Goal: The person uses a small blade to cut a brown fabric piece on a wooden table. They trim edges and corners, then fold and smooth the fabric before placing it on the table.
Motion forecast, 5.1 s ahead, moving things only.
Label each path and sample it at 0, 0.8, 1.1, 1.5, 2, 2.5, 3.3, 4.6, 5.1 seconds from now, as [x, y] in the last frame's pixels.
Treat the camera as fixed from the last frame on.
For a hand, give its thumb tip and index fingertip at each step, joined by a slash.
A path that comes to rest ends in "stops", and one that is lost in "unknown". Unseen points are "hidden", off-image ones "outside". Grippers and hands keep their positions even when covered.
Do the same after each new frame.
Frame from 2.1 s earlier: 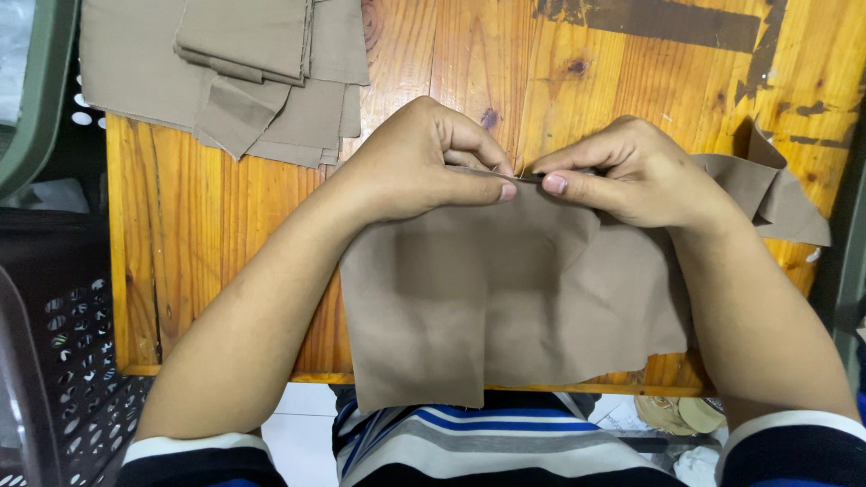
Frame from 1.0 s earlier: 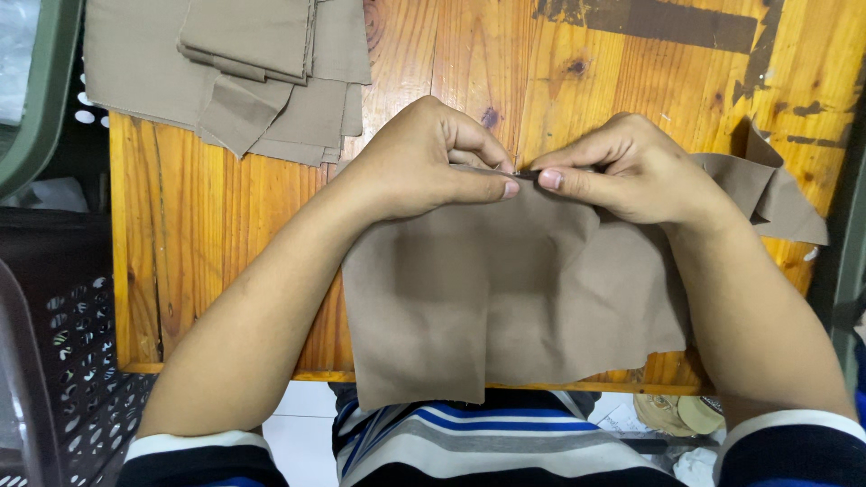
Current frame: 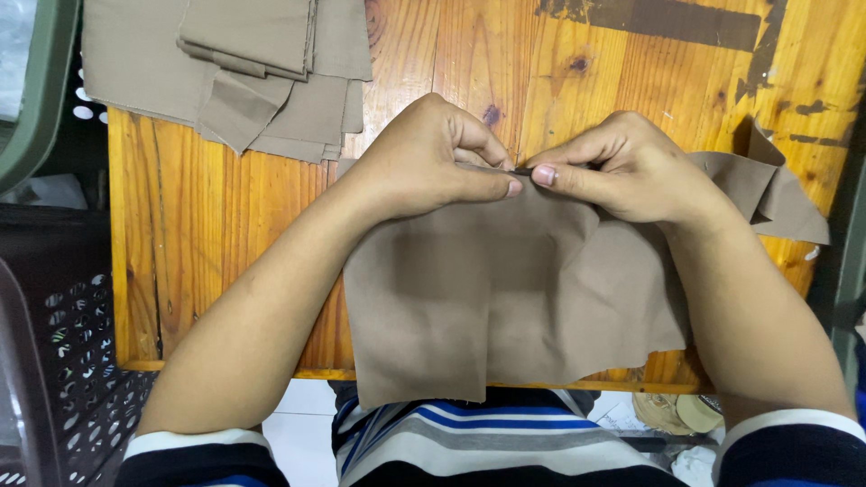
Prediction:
small black and white thread snips: [544, 170] [540, 169] [558, 144] [571, 152] [570, 165] [559, 171] [548, 171] stops
left hand: [518, 189]/[513, 183] [520, 191]/[518, 179] [519, 175]/[518, 176] [503, 131]/[507, 150] [499, 203]/[505, 195] [504, 194]/[509, 183] [509, 194]/[509, 182] [508, 194]/[516, 181] [512, 193]/[516, 178]
right hand: [539, 180]/[521, 174] [533, 177]/[517, 175] [558, 139]/[538, 164] [585, 164]/[555, 160] [562, 157]/[549, 169] [537, 192]/[520, 168] [538, 181]/[527, 167] [540, 174]/[527, 173] [537, 176]/[532, 192]

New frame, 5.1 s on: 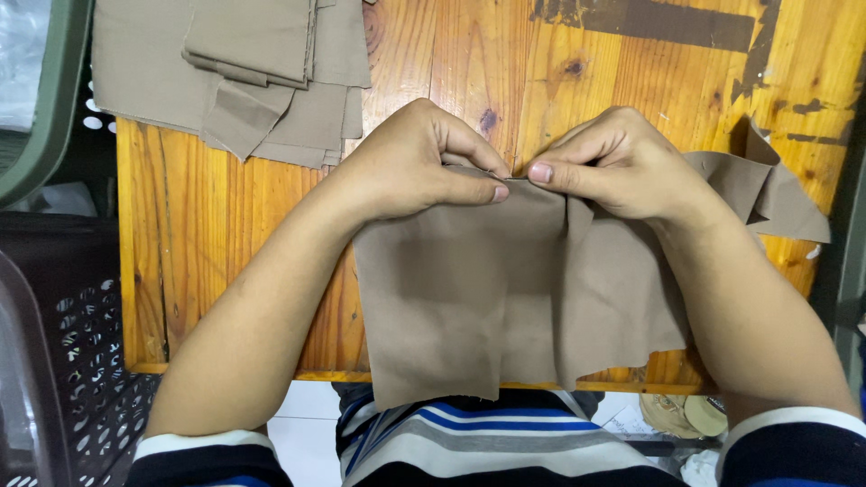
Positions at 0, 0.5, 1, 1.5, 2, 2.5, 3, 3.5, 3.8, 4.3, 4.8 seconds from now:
long brown fabric piece: [547, 277] [547, 278] [546, 277] [547, 277] [546, 278] [545, 278] [547, 278] [548, 277] [550, 277] [566, 291] [551, 276]
small black and white thread snips: [541, 173] [544, 169] [545, 170] [544, 171] [545, 171] [541, 173] [540, 171] [538, 167] [556, 169] [603, 188] [577, 167]
left hand: [508, 195]/[512, 181] [513, 187]/[514, 182] [512, 189]/[512, 186] [512, 190]/[513, 182] [509, 193]/[510, 188] [510, 194]/[512, 186] [506, 199]/[509, 185] [507, 197]/[511, 174] [519, 184]/[514, 187] [501, 219]/[504, 214] [521, 192]/[514, 192]
right hand: [533, 178]/[528, 194] [534, 169]/[581, 198] [538, 175]/[529, 183] [538, 179]/[527, 172] [539, 172]/[527, 177] [532, 175]/[522, 180] [537, 172]/[521, 168] [534, 167]/[523, 166] [532, 198]/[526, 174] [583, 230]/[571, 201] [557, 188]/[537, 158]

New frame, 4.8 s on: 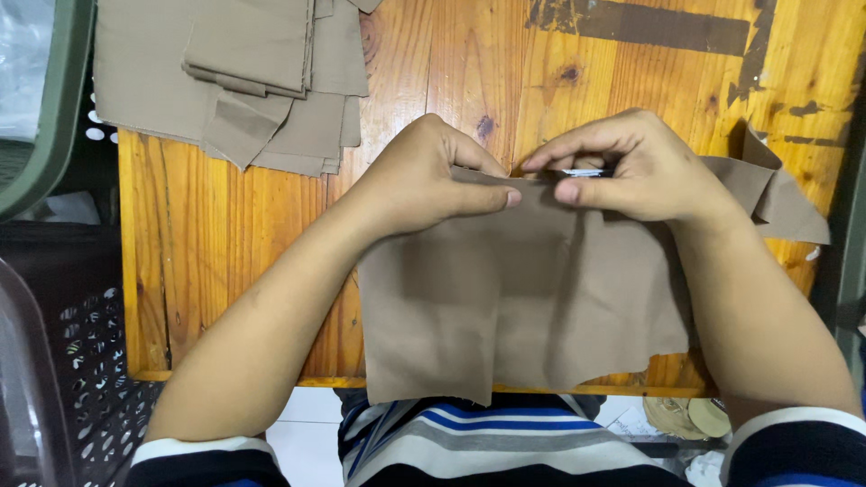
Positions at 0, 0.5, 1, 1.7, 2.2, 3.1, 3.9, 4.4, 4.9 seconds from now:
small black and white thread snips: [571, 173] [555, 176] stops
left hand: [515, 199]/[509, 198] [516, 202]/[514, 203] [509, 199]/[514, 198] [511, 199]/[516, 198] [516, 197]/[525, 191] [506, 202]/[521, 194] [504, 198]/[522, 191] stops
right hand: [552, 194]/[532, 164] [529, 196]/[516, 182] [518, 192]/[512, 184] [519, 197]/[514, 189] [524, 195]/[514, 183] [529, 190]/[521, 182] [522, 200]/[524, 169] [519, 197]/[523, 176] [522, 194]/[526, 176]

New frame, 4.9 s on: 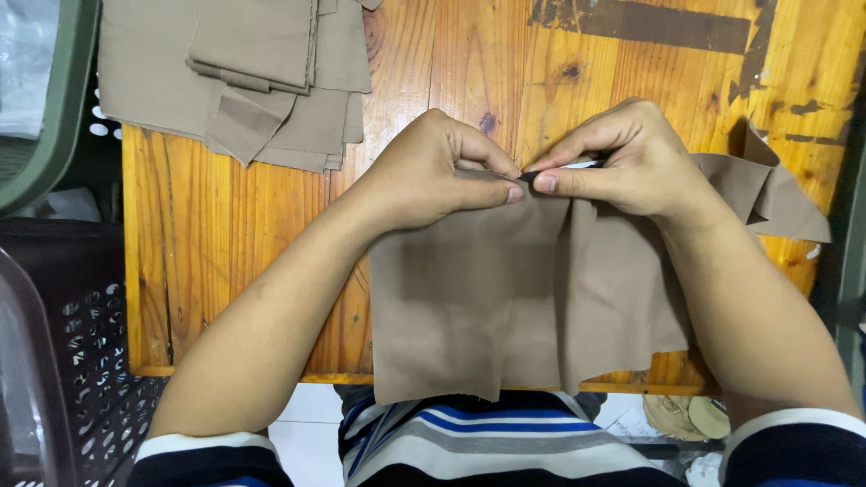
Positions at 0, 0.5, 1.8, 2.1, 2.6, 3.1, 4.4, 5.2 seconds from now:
small black and white thread snips: [560, 169] [551, 167] [545, 161] [538, 163] [544, 174] [545, 173] [543, 178] [579, 177]
left hand: [510, 192]/[530, 182] [510, 192]/[523, 184] [494, 155]/[503, 152] [492, 148]/[505, 143] [507, 203]/[511, 148] [513, 201]/[515, 162] [513, 204]/[519, 160] [510, 202]/[510, 191]
right hand: [526, 190]/[529, 172] [520, 185]/[523, 167] [521, 176]/[519, 155] [517, 177]/[516, 163] [529, 186]/[521, 171] [531, 188]/[524, 172] [530, 192]/[523, 176] [538, 210]/[545, 194]

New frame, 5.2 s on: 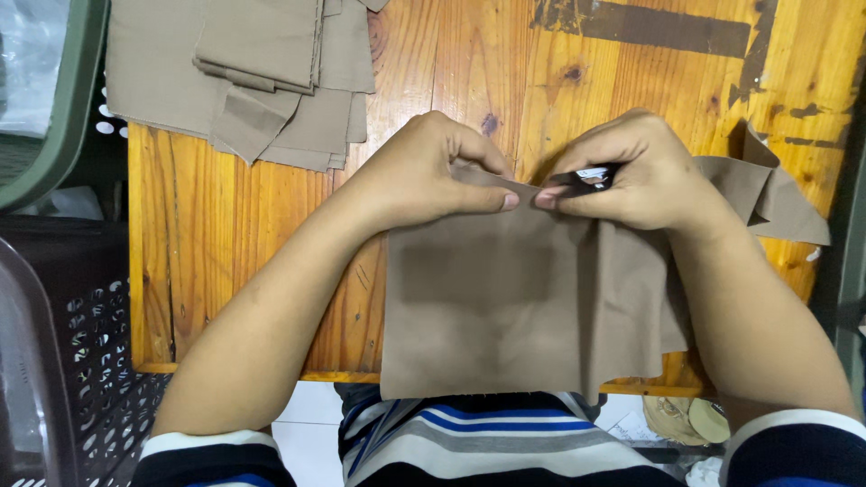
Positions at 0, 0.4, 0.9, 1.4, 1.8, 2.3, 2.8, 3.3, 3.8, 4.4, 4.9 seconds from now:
small black and white thread snips: [580, 177] [571, 163] [570, 166] [565, 168] [568, 165] [558, 167] [557, 167] [556, 168] [554, 169] [555, 169] [559, 162]
left hand: [512, 202]/[512, 191] [523, 195]/[530, 179] [521, 186]/[528, 172] [525, 187]/[531, 177] [522, 182]/[525, 174] [524, 187]/[526, 180] [524, 189]/[527, 179] [518, 189]/[525, 187] [516, 189]/[527, 187] [515, 189]/[526, 190] [501, 185]/[519, 176]
right hand: [539, 210]/[546, 194] [558, 175]/[550, 160] [554, 189]/[551, 162] [548, 185]/[547, 167] [554, 177]/[556, 163] [541, 185]/[538, 164] [540, 188]/[543, 169] [538, 187]/[539, 171] [537, 189]/[539, 170] [536, 191]/[539, 172] [530, 181]/[536, 153]

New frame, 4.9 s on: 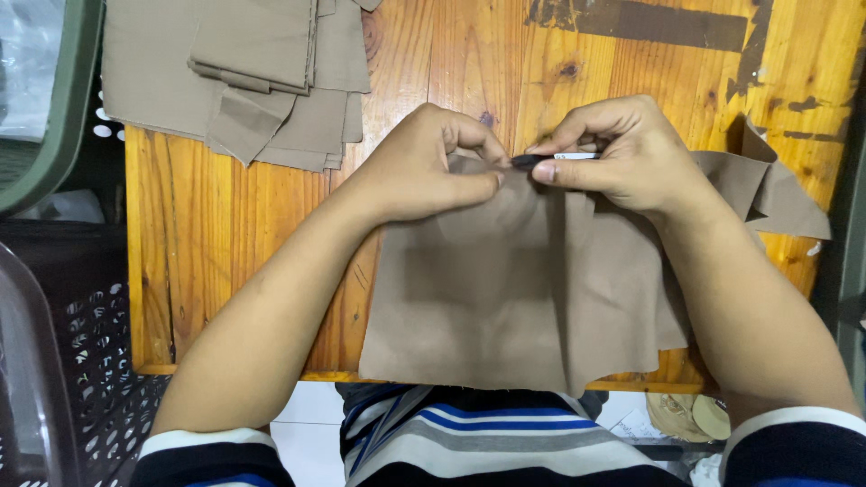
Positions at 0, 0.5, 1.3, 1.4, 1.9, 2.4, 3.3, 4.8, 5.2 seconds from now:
small black and white thread snips: [553, 158] [546, 161] [545, 162] [545, 162] [588, 152] [557, 159] [551, 166] stops
left hand: [496, 182]/[514, 172] [507, 184]/[517, 181] [513, 183]/[523, 177] [509, 182]/[519, 176] [514, 182]/[513, 168] [519, 184]/[518, 171] [522, 185]/[513, 179] [531, 190]/[496, 173] [527, 191]/[495, 174]
right hand: [526, 178]/[531, 149] [521, 183]/[525, 151] [521, 176]/[525, 153] [521, 176]/[525, 153] [541, 188]/[543, 175] [543, 173]/[538, 153] [540, 180]/[537, 171] [525, 175]/[529, 172] [529, 179]/[534, 168]

